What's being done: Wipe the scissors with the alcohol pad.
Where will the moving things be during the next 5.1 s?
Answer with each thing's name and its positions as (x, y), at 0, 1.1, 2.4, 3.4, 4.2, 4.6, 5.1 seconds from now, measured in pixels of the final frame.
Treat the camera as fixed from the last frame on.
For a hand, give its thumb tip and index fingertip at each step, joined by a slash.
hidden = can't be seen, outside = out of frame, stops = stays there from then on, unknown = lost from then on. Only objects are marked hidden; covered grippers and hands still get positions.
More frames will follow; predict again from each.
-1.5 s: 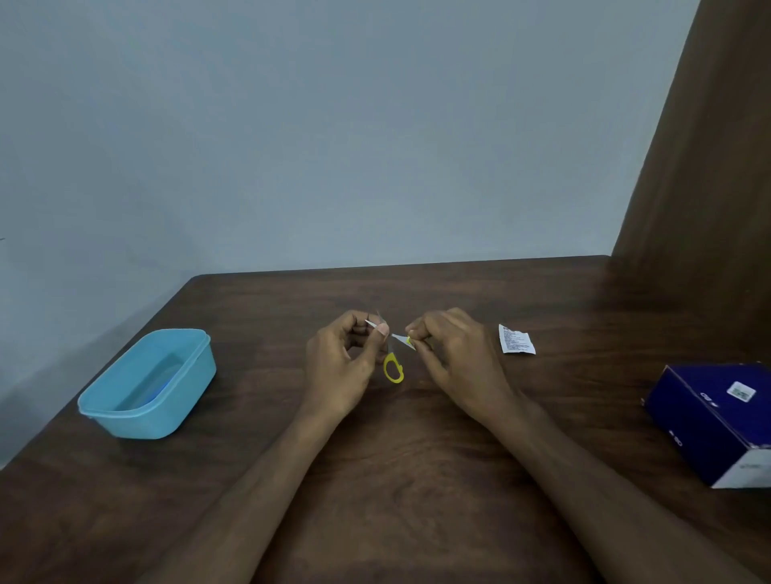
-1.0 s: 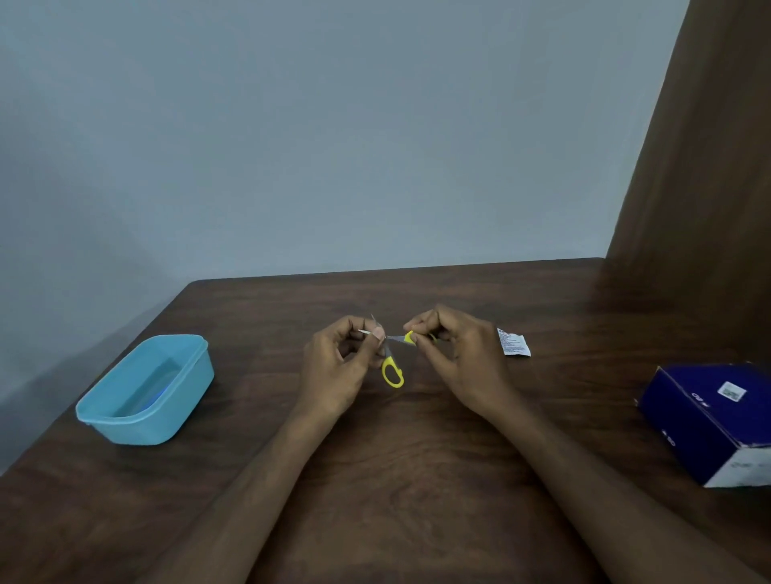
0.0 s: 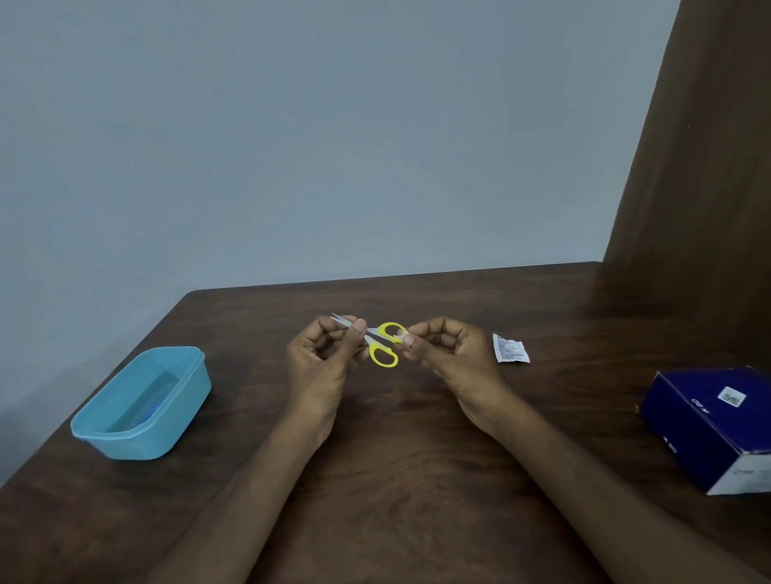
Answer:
small yellow-handled scissors: (373, 337) (387, 354) (395, 356) (406, 357) (403, 348) (404, 345) (401, 340)
small white alcohol pad: hidden (394, 350) (412, 345) (425, 348) (410, 365) (402, 365) (417, 350)
left hand: (362, 325)/(359, 327) (382, 340)/(381, 339) (392, 340)/(388, 340) (402, 353)/(399, 351) (398, 350)/(392, 355) (396, 349)/(391, 352) (395, 342)/(387, 349)
right hand: (406, 341)/(411, 336) (397, 351)/(395, 342) (419, 345)/(414, 344) (434, 346)/(433, 350) (410, 356)/(417, 370) (404, 362)/(402, 370) (421, 346)/(414, 347)

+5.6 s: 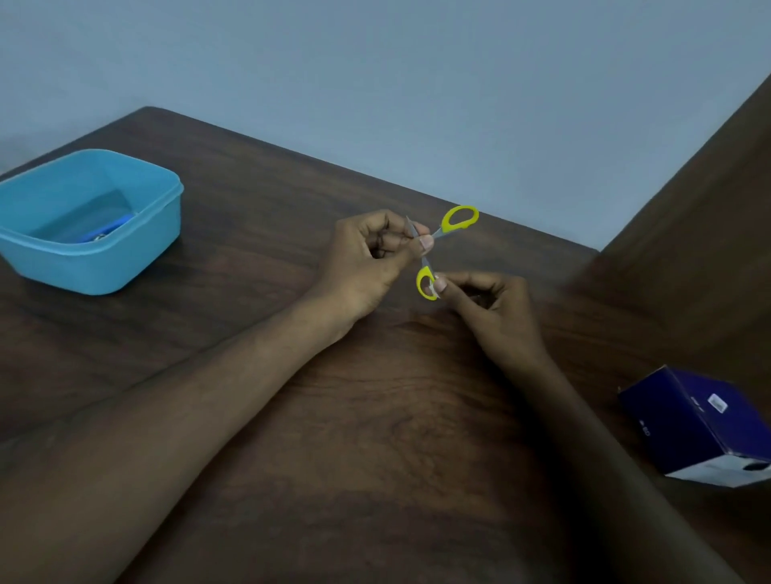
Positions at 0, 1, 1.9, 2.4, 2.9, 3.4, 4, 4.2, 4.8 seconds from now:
small yellow-handled scissors: (431, 247) (445, 236) (446, 238) (447, 242) (454, 247) (454, 250) (446, 248) (441, 241) (446, 249)
small white alcohol pad: (435, 285) (461, 265) (486, 250) (467, 251) (461, 253) (461, 258) (447, 264) (464, 261) (491, 253)
left hand: (425, 247)/(419, 249) (434, 237)/(428, 238) (430, 246)/(430, 240) (436, 253)/(435, 252) (441, 263)/(440, 263) (439, 266)/(438, 265) (434, 262)/(433, 260) (431, 253)/(428, 253) (434, 259)/(435, 260)
right hand: (439, 282)/(431, 281) (461, 270)/(448, 277) (481, 254)/(470, 253) (468, 260)/(462, 248) (460, 262)/(459, 251) (469, 260)/(482, 242) (450, 268)/(454, 255) (467, 267)/(466, 255) (481, 257)/(489, 254)

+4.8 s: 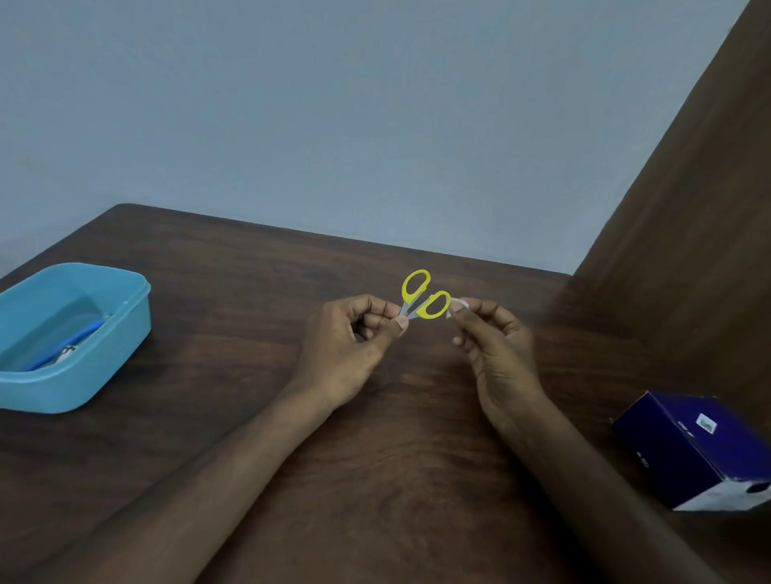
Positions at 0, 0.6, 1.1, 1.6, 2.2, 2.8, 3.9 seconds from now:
small white alcohol pad: (458, 305) (441, 305) (440, 305) (438, 305) (459, 302) (446, 311) (461, 386)
left hand: (403, 319)/(404, 320) (401, 313)/(401, 315) (403, 312)/(404, 314) (401, 310)/(400, 308) (411, 331)/(408, 332) (413, 337)/(407, 342) (398, 321)/(397, 322)
right hand: (449, 309)/(456, 306) (425, 312)/(431, 296) (449, 306)/(450, 298) (424, 310)/(418, 313) (448, 307)/(446, 302) (432, 319)/(430, 320) (459, 311)/(455, 308)

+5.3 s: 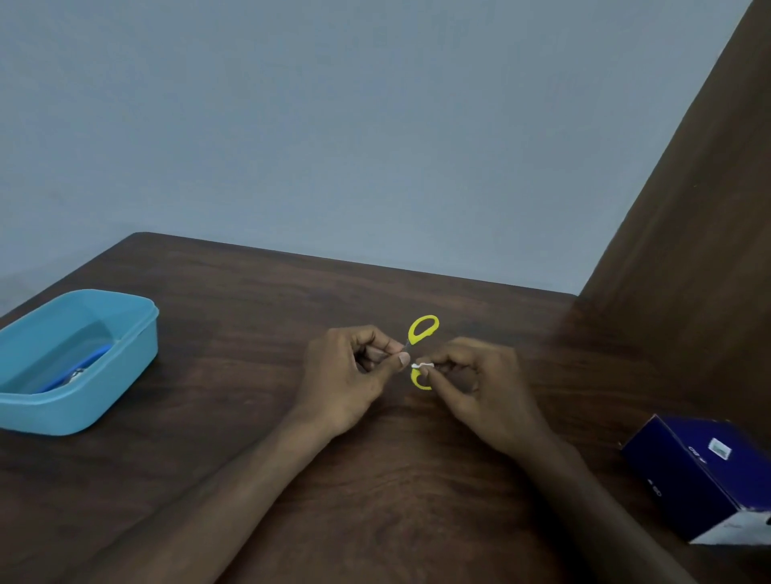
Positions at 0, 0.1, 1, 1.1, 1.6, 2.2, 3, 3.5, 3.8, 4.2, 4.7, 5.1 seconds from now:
small yellow-handled scissors: (413, 355) (411, 354) (418, 352) (417, 356) (422, 362) (421, 350) (421, 356) (402, 337) (399, 326) (391, 324) (392, 326) (402, 341)
small white alcohol pad: (422, 365) (413, 372) (431, 338) (456, 316) (435, 329) (437, 329) (432, 334) (441, 332) (420, 345) (431, 332) (426, 342) (430, 339)
left hand: (405, 356)/(401, 358) (404, 356)/(402, 357) (408, 358)/(405, 366) (410, 358)/(407, 367) (416, 362)/(410, 372) (410, 355)/(406, 364) (411, 360)/(406, 363) (396, 336)/(394, 341) (394, 329)/(392, 334) (387, 324)/(385, 329) (388, 324)/(385, 329) (400, 348)/(398, 339)
right hand: (424, 370)/(424, 370) (416, 374)/(412, 370) (430, 342)/(424, 336) (460, 323)/(459, 313) (450, 339)/(438, 322) (443, 332)/(439, 329) (431, 338)/(432, 338) (451, 339)/(452, 340) (422, 354)/(423, 355) (434, 328)/(436, 334) (431, 345)/(436, 351) (436, 340)/(430, 344)

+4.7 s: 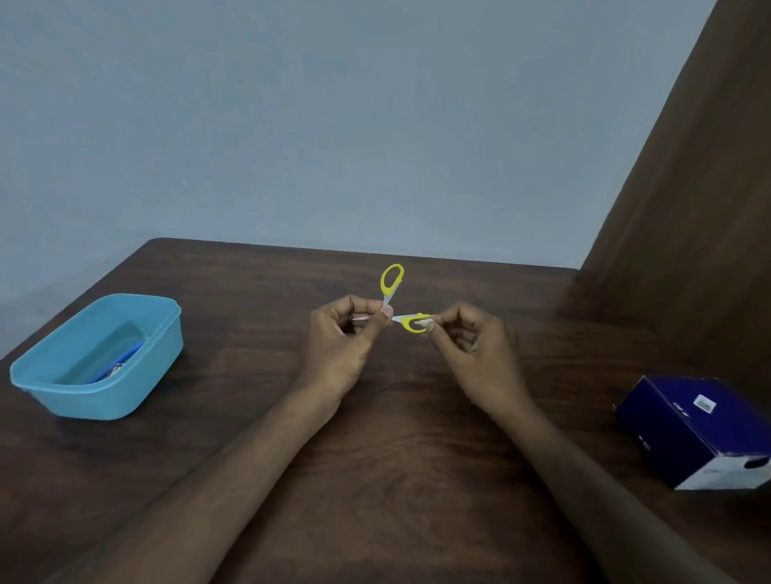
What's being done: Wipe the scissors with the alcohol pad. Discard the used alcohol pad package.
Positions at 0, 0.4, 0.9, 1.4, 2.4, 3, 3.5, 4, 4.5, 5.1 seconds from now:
small yellow-handled scissors: (393, 309) (402, 323) (410, 319) (391, 311) (313, 349) (100, 326) hidden hidden hidden hidden
small white alcohol pad: (425, 323) (430, 320) (441, 314) (401, 338) (393, 354) (370, 387) (375, 381) (384, 367) (439, 315) (541, 296)
left hand: (389, 308)/(386, 313) (401, 329)/(399, 321) (400, 329)/(400, 321) (384, 304)/(393, 312) (303, 369)/(302, 359) (64, 324)/(47, 319) (88, 360)/(43, 337) (115, 340)/(81, 318) (399, 364)/(393, 352) (513, 346)/(479, 332)
right hand: (430, 325)/(434, 330) (435, 320)/(430, 324) (444, 318)/(437, 320) (407, 339)/(406, 343) (395, 351)/(399, 360) (375, 391)/(381, 395) (378, 384)/(382, 388) (387, 371)/(390, 374) (445, 320)/(445, 325) (550, 300)/(546, 301)

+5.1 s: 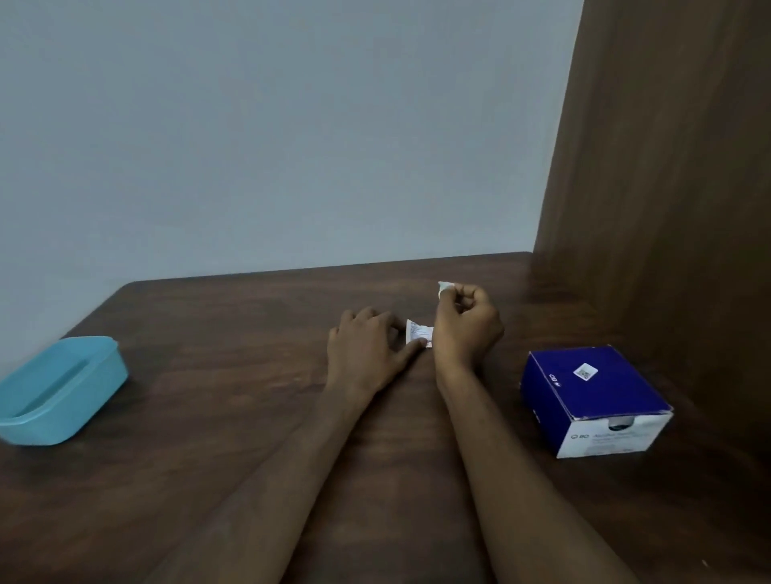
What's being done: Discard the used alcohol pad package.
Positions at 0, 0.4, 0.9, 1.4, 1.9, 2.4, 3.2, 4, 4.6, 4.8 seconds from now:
small white alcohol pad: (446, 288) (421, 292) (347, 325) (347, 321) (314, 319) hidden hidden hidden hidden hidden
white printed alcohol pad wrapper: (419, 334) (384, 308) (304, 332) (303, 330) (304, 333) (305, 334) (311, 330) (310, 340) (313, 332) (311, 330)
left hand: (424, 339)/(400, 329) (381, 317)/(371, 326) (300, 338)/(292, 314) (304, 337)/(292, 323) (307, 333)/(300, 320) (307, 336)/(300, 323) (300, 329)/(306, 325) (295, 329)/(299, 319) (303, 346)/(314, 319) (303, 348)/(311, 318)
right hand: (454, 290)/(452, 291) (428, 292)/(425, 294) (345, 332)/(348, 319) (344, 324)/(355, 313) (309, 329)/(308, 313) (313, 331)/(312, 319) (316, 331)/(321, 331) (303, 346)/(309, 340) (303, 337)/(309, 330) (302, 337)/(307, 329)

